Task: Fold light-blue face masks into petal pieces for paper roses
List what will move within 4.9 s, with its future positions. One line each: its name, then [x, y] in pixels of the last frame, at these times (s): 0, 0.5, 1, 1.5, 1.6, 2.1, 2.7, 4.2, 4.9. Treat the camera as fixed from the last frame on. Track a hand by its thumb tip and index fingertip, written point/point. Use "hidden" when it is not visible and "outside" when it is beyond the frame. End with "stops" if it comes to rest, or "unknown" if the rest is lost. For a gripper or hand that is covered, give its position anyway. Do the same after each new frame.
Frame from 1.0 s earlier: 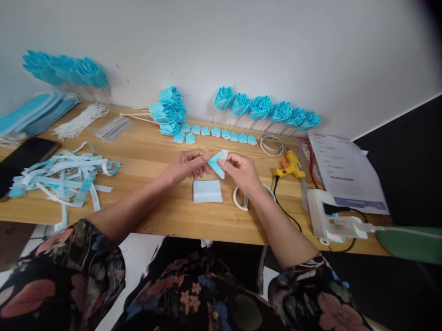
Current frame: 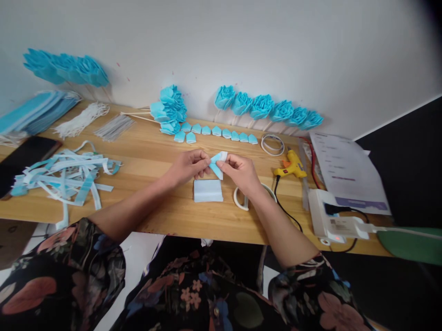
light-blue face mask piece: [217, 164] [216, 162] [215, 159] [216, 161] [215, 162] [216, 163] [216, 164] [218, 162] [211, 155]
right hand: [217, 163]/[223, 170] [220, 157]/[221, 167] [216, 162]/[221, 170] [223, 156]/[223, 158] [220, 159]/[220, 161] [219, 161]/[220, 164] [218, 161]/[220, 166] [218, 161]/[222, 165] [221, 163]/[214, 149]

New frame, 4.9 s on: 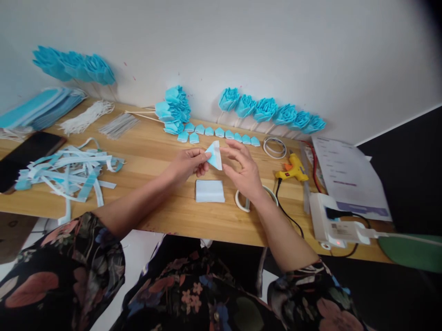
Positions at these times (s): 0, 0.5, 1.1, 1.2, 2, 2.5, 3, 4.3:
light-blue face mask piece: [214, 155] [215, 153] [217, 157] [217, 157] [218, 169] [217, 168] [218, 168] [214, 164]
left hand: [215, 154]/[206, 163] [217, 157]/[208, 165] [220, 161]/[211, 169] [220, 162]/[212, 169] [220, 174]/[212, 175] [222, 168]/[213, 170] [222, 164]/[214, 169] [218, 165]/[211, 168]
right hand: [223, 164]/[218, 150] [219, 164]/[217, 163] [220, 163]/[221, 151] [220, 162]/[220, 150] [217, 166]/[217, 163] [225, 163]/[213, 164] [226, 164]/[214, 165] [221, 163]/[221, 168]

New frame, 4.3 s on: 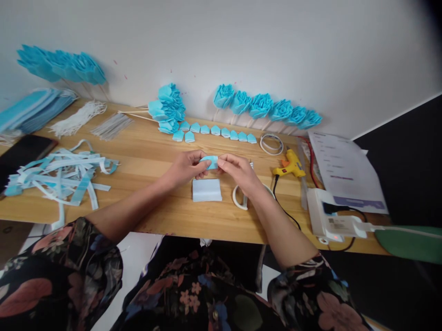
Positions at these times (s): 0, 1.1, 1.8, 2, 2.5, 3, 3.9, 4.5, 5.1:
small white tape strip: hidden hidden [247, 161] [235, 165] [218, 167] stops
right hand: [217, 162]/[217, 167] [256, 164]/[252, 165] [251, 162]/[247, 164] [241, 166]/[234, 166] [223, 168]/[216, 167] [220, 171]/[213, 168] [264, 163]/[257, 159] [253, 172]/[250, 175] [258, 166]/[254, 167]

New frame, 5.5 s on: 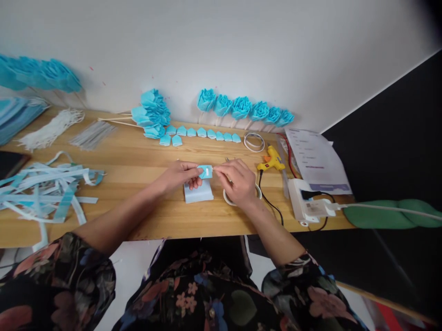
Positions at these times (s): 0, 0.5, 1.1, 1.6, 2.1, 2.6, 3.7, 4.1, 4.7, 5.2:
light-blue face mask piece: [206, 172] [206, 172] [205, 172] [205, 173] [200, 163] [206, 172] [205, 169] [206, 167] [205, 172] [202, 176]
small white tape strip: hidden hidden hidden hidden hidden hidden hidden [243, 157] [215, 160] [220, 164]
left hand: [207, 172]/[201, 182] [207, 172]/[201, 182] [206, 169]/[202, 177] [204, 170]/[200, 178] [205, 172]/[199, 174] [207, 172]/[199, 173] [205, 169]/[198, 172] [204, 166]/[198, 171] [206, 168]/[200, 176] [205, 163]/[196, 176]
right hand: [219, 172]/[212, 172] [218, 172]/[210, 172] [217, 176]/[208, 172] [208, 174]/[203, 159] [206, 167]/[201, 155] [219, 167]/[213, 156] [237, 162]/[234, 163] [244, 155]/[243, 157] [218, 158]/[214, 158] [221, 161]/[208, 171]

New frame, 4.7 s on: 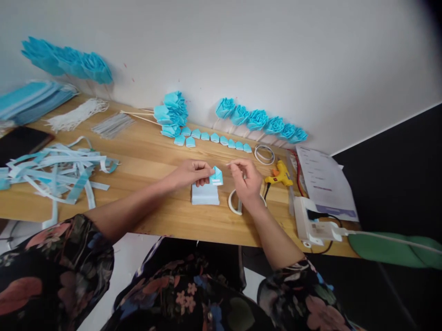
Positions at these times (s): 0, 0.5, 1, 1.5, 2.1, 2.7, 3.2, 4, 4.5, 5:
small white tape strip: [229, 165] [232, 170] [231, 168] [223, 170] [221, 170] [223, 171] [226, 168] [220, 169] [219, 170] hidden
right hand: [233, 165]/[228, 164] [235, 167]/[219, 176] [232, 166]/[220, 165] [226, 172]/[223, 172] [226, 172]/[222, 172] [228, 172]/[223, 171] [229, 169]/[227, 170] [224, 171]/[222, 172] [222, 173]/[218, 172] [229, 168]/[224, 159]

